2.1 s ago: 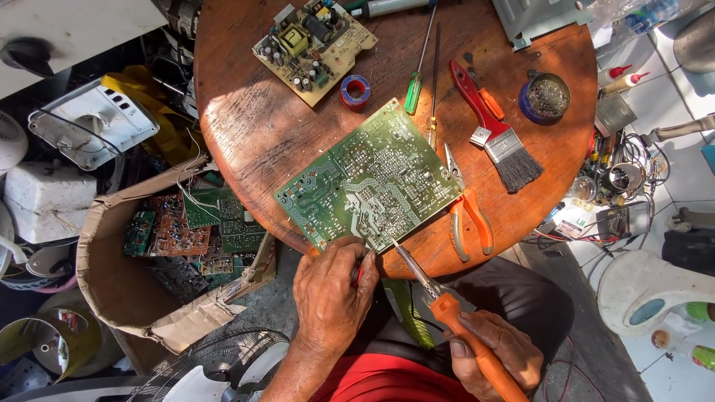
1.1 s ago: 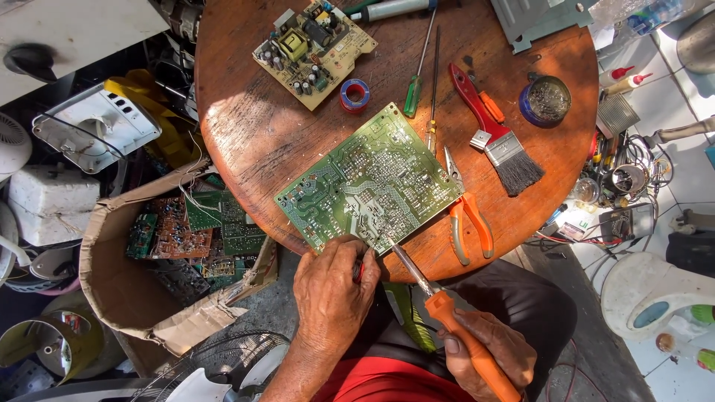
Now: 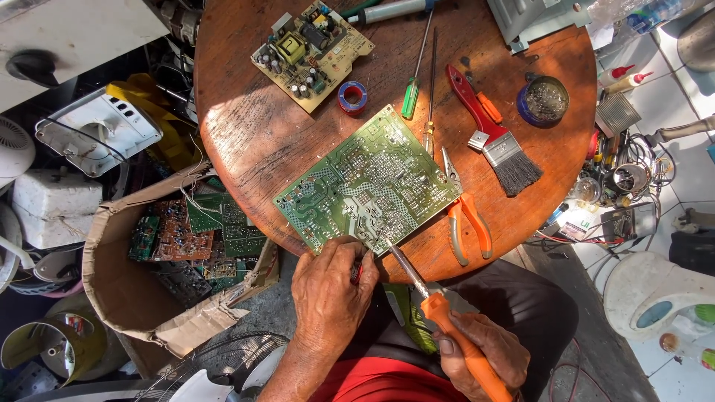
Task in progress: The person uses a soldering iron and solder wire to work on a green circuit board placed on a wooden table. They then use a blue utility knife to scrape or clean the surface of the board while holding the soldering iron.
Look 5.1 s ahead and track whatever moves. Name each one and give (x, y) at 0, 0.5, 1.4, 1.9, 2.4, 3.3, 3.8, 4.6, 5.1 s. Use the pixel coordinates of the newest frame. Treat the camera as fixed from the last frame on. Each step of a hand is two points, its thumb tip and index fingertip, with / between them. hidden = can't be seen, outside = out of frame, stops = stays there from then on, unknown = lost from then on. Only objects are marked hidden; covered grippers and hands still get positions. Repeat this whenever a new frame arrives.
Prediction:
orange-handled soldering iron: (446, 317) (445, 317) (446, 318) (446, 319) (446, 318) (442, 320) (447, 318) (451, 310) (459, 302)
right hand: (445, 337)/(457, 316) (443, 337)/(458, 317) (442, 336)/(457, 314) (442, 336)/(457, 313) (442, 335)/(455, 314) (441, 341)/(452, 319) (445, 337)/(457, 316) (453, 327)/(465, 303) (466, 318)/(469, 293)

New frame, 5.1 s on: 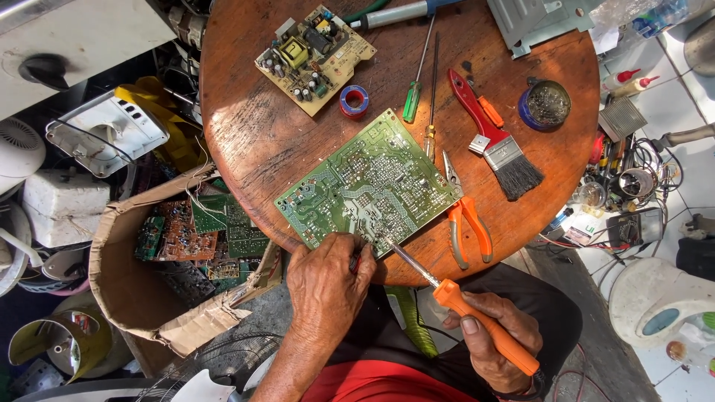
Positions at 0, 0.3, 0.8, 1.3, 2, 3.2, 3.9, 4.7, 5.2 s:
orange-handled soldering iron: (459, 305) (460, 302) (462, 300) (459, 295) (458, 296) (455, 311) (450, 317) (453, 317) (458, 299)
right hand: (466, 321)/(469, 296) (467, 317)/(468, 293) (470, 313)/(468, 293) (465, 307)/(463, 289) (467, 308)/(464, 288) (464, 326)/(465, 306) (457, 337)/(460, 311) (458, 341)/(470, 321) (468, 311)/(465, 293)

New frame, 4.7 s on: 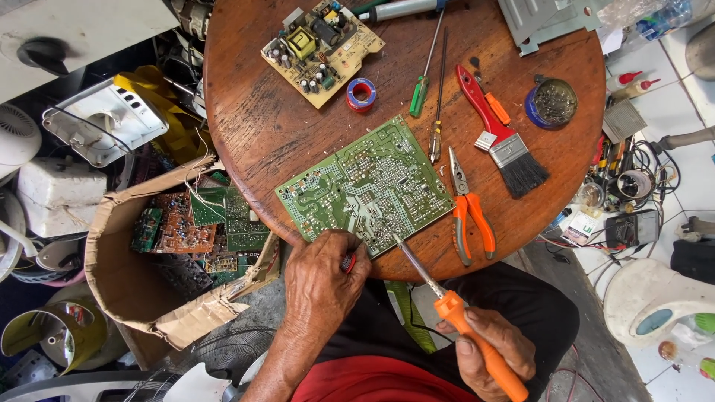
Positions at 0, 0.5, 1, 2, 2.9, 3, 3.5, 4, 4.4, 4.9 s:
orange-handled soldering iron: (456, 314) (460, 296) (448, 311) (495, 311) (509, 307) (505, 307) (528, 361) (510, 364) (483, 342) (467, 313)
red solder wire spool: (349, 262) (349, 262) (350, 263) hidden (457, 128) stops
blue and silver desoldering pump: (414, 6) (414, 6) (414, 6) (414, 6) outside outside (235, 206) (152, 189) (201, 142) (209, 123)
left hand: (361, 249)/(353, 250) (362, 248)/(354, 248) (363, 247)/(353, 248) (470, 126)/(464, 101) outside (410, 38)/(415, 10) (82, 155)/(277, 223) outside/(198, 186) (143, 112)/(225, 140) (170, 105)/(233, 119)
right hand: (460, 338)/(472, 318) (470, 308)/(467, 290) (452, 329)/(457, 307) (501, 339)/(508, 311) (517, 322)/(508, 310) (509, 335)/(516, 308) (536, 389)/(538, 362) (516, 389)/(524, 360) (488, 366)/(497, 343) (481, 341)/(475, 316)

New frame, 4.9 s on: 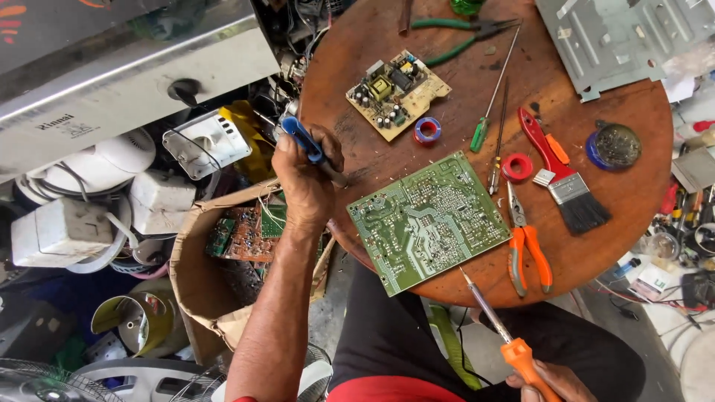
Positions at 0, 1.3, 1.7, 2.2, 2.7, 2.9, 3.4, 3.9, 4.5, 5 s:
orange-handled soldering iron: (520, 356) (506, 349) (499, 345) (505, 342) (504, 340) (503, 339) (502, 340) (504, 345) (519, 352) (515, 353)
blue and silver desoldering pump: (313, 153) (306, 187) (365, 223) (370, 230) (380, 231) (384, 233) (397, 236) (410, 238) (344, 237) (349, 223)
left hand: (291, 139)/(330, 151) (293, 184)/(328, 177) (381, 227)/(383, 216) (380, 237)/(374, 215) (389, 239)/(377, 214) (396, 241)/(386, 217) (409, 245)/(402, 224) (420, 246)/(418, 227) (294, 240)/(358, 254) (359, 228)/(373, 230)
right hand: (534, 388)/(528, 361) (509, 371)/(518, 350) (502, 366)/(511, 345) (515, 360)/(519, 339) (516, 357)/(518, 334) (513, 357)/(516, 336) (509, 358)/(512, 336) (515, 363)/(515, 343) (530, 376)/(535, 349) (527, 375)/(532, 351)

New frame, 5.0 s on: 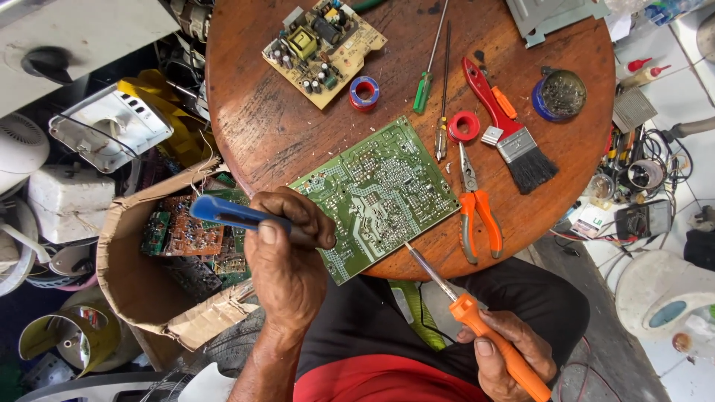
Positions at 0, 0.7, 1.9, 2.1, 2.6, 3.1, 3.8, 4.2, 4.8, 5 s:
orange-handled soldering iron: (471, 318) (463, 316) (465, 292) (453, 300) (432, 305) (440, 308) (450, 301) stops
blue and silver desoldering pump: (266, 223) (294, 245) (309, 216) (310, 212) (300, 211) (308, 204) (316, 207) (327, 216) (291, 243) (286, 241)
left hand: (276, 231)/(301, 226) (293, 246)/(278, 218) (304, 220)/(325, 207) (304, 216)/(324, 204) (306, 223)/(305, 192) (318, 211)/(312, 186) (329, 217)/(323, 190) (344, 227)/(335, 202) (254, 257)/(309, 236) (211, 275)/(306, 248)
right hand: (484, 339)/(487, 314) (472, 338)/(477, 312) (468, 310)/(467, 290) (454, 321)/(458, 302) (429, 328)/(436, 311) (441, 332)/(449, 311) (454, 321)/(456, 296) (453, 321)/(457, 298) (454, 331)/(457, 305) (449, 330)/(453, 304)

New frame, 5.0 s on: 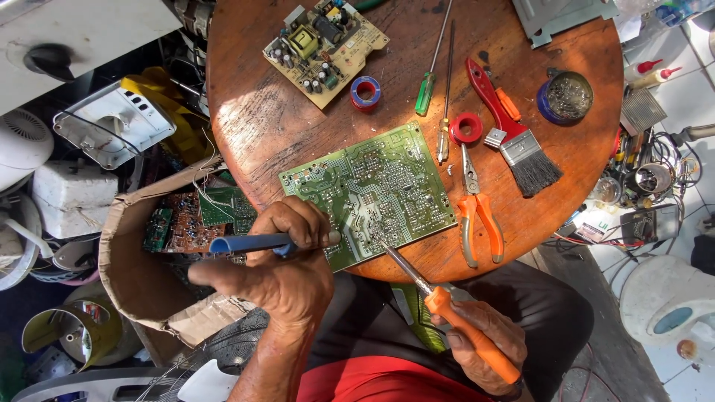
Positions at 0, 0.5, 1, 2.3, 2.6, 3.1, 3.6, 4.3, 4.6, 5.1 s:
orange-handled soldering iron: (448, 309) (449, 308) (449, 308) (431, 320) (428, 321) (428, 321) (430, 320) (462, 344) (444, 333) (432, 322)
blue and silver desoldering pump: (281, 242) (285, 230) (287, 247) (308, 230) (308, 228) (306, 226) (322, 223) (281, 235) (258, 237) (289, 219)
left hand: (204, 277)/(303, 249) (235, 240)/(310, 239) (285, 247)/(281, 223) (296, 232)/(310, 216) (297, 230)/(310, 214) (308, 236)/(313, 210) (336, 235)/(325, 203) (277, 260)/(286, 215) (236, 265)/(267, 222) (288, 235)/(299, 204)
right hand: (448, 334)/(452, 307) (451, 335)/(456, 305) (453, 334)/(455, 306) (430, 342)/(439, 322) (427, 344)/(435, 324) (427, 342)/(437, 324) (430, 342)/(440, 324) (463, 366)/(472, 348) (445, 358)/(455, 337) (429, 345)/(439, 324)

